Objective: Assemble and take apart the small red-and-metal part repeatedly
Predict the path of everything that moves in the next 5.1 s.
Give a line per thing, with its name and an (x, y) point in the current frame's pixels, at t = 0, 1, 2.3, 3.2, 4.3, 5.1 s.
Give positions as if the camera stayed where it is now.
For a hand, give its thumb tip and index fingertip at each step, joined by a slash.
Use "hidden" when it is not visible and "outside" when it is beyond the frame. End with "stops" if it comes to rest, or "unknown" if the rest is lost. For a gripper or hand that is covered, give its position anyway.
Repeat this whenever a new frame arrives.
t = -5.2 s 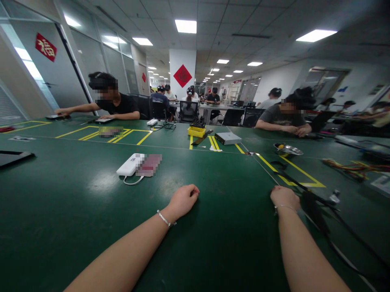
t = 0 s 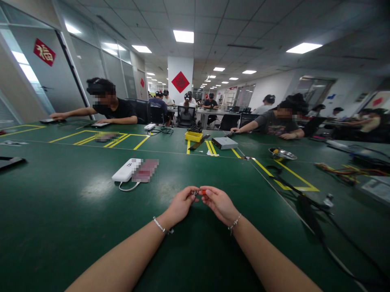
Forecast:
left hand: (195, 197)/(200, 192) (197, 201)/(196, 195) (195, 196)/(197, 191) (197, 195)/(197, 192) (197, 196)/(196, 195) (193, 202)/(195, 198)
right hand: (206, 191)/(203, 189) (206, 192)/(204, 192) (206, 192)/(204, 191) (201, 193)/(198, 188) (201, 194)/(199, 191) (266, 192)/(265, 193)

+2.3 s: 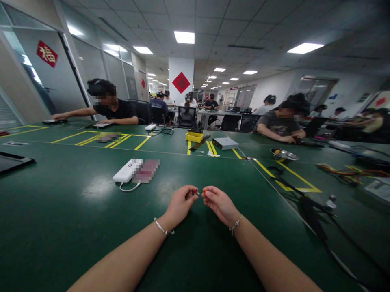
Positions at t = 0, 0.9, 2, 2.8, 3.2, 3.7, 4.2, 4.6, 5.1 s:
small red plastic cap: (204, 193) (200, 190) (200, 192) hidden hidden (272, 197) stops
small metal part: (197, 193) (197, 193) (197, 194) hidden hidden (272, 198) (272, 198) hidden hidden
left hand: (196, 197)/(198, 192) (198, 196)/(198, 193) (198, 197)/(197, 195) (194, 203)/(196, 199) (194, 204)/(197, 201) (195, 202)/(198, 191) (196, 207)/(199, 194) (197, 208)/(199, 198) (196, 208)/(199, 200)
right hand: (207, 193)/(205, 191) (202, 194)/(199, 188) (202, 195)/(200, 192) (268, 193)/(266, 194) (275, 194)/(275, 194) (202, 205)/(196, 193) (244, 189)/(239, 181) (268, 198)/(263, 193) (268, 189)/(266, 189)

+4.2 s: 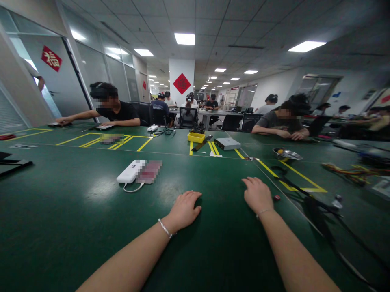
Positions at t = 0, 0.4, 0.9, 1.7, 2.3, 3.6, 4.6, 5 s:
small red plastic cap: (277, 197) (277, 197) (277, 197) (277, 197) hidden (206, 195) (211, 193) (211, 192)
small metal part: (276, 199) hidden hidden hidden (197, 192) (201, 196) stops
left hand: (200, 208)/(202, 194) (200, 209)/(203, 199) (200, 209)/(202, 200) (201, 198)/(202, 197) (197, 194)/(196, 191) (202, 199)/(203, 194) (200, 195)/(204, 193) (201, 198)/(202, 191)
right hand: (247, 190)/(242, 181) (272, 198)/(266, 194) (272, 189)/(270, 189) (203, 206)/(197, 190) (271, 198)/(271, 197) (207, 198)/(206, 195) (214, 190)/(210, 193) (210, 199)/(213, 194)

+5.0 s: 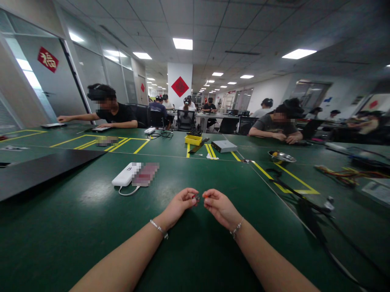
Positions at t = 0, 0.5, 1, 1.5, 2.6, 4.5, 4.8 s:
small red plastic cap: (205, 195) (209, 195) (206, 196) (205, 197) (196, 191) hidden (270, 198)
small metal part: (197, 197) (194, 195) (196, 197) (195, 198) (195, 195) hidden (270, 199)
left hand: (197, 201)/(198, 194) (191, 192)/(197, 199) (197, 201)/(196, 195) (199, 201)/(198, 196) (195, 198)/(195, 196) (195, 208)/(194, 200) (195, 209)/(196, 198)
right hand: (206, 201)/(208, 196) (212, 189)/(208, 197) (210, 192)/(207, 195) (208, 194)/(206, 194) (198, 201)/(196, 189) unknown

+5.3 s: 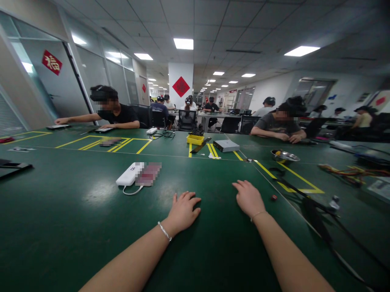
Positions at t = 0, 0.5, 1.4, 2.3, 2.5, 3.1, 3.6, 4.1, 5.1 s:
small red plastic cap: (274, 196) (274, 196) (274, 196) hidden hidden (207, 195) (208, 195) (207, 194) (200, 191)
small metal part: (274, 198) hidden hidden (196, 191) (197, 193) (201, 198) (201, 200) (198, 195) (196, 193)
left hand: (199, 209)/(202, 200) (199, 209)/(202, 200) (202, 201)/(204, 195) (195, 193)/(197, 192) (197, 194)/(199, 194) (200, 201)/(201, 200) (200, 199)/(201, 201) (201, 201)/(198, 194) (198, 197)/(197, 193)
right hand: (240, 194)/(233, 185) (271, 197)/(267, 193) (212, 199)/(208, 196) unknown

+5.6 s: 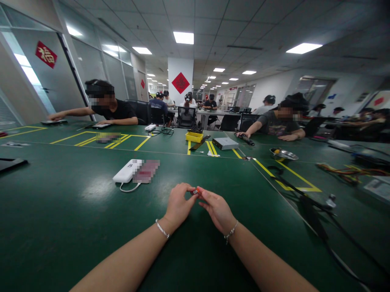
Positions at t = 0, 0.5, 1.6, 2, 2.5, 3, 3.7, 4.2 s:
small red plastic cap: (197, 190) (221, 183) (269, 196) stops
small metal part: (195, 191) (221, 186) (268, 197) (268, 197) hidden hidden hidden hidden
left hand: (196, 195)/(196, 193) (195, 201)/(195, 188) (196, 205)/(197, 195) (197, 206)/(199, 196) unknown
right hand: (204, 192)/(198, 189) (224, 184)/(222, 182) (216, 192)/(216, 183) (217, 196)/(215, 186) (269, 198)/(265, 193) (267, 193)/(266, 191) (257, 186)/(255, 183) (199, 203)/(195, 196)

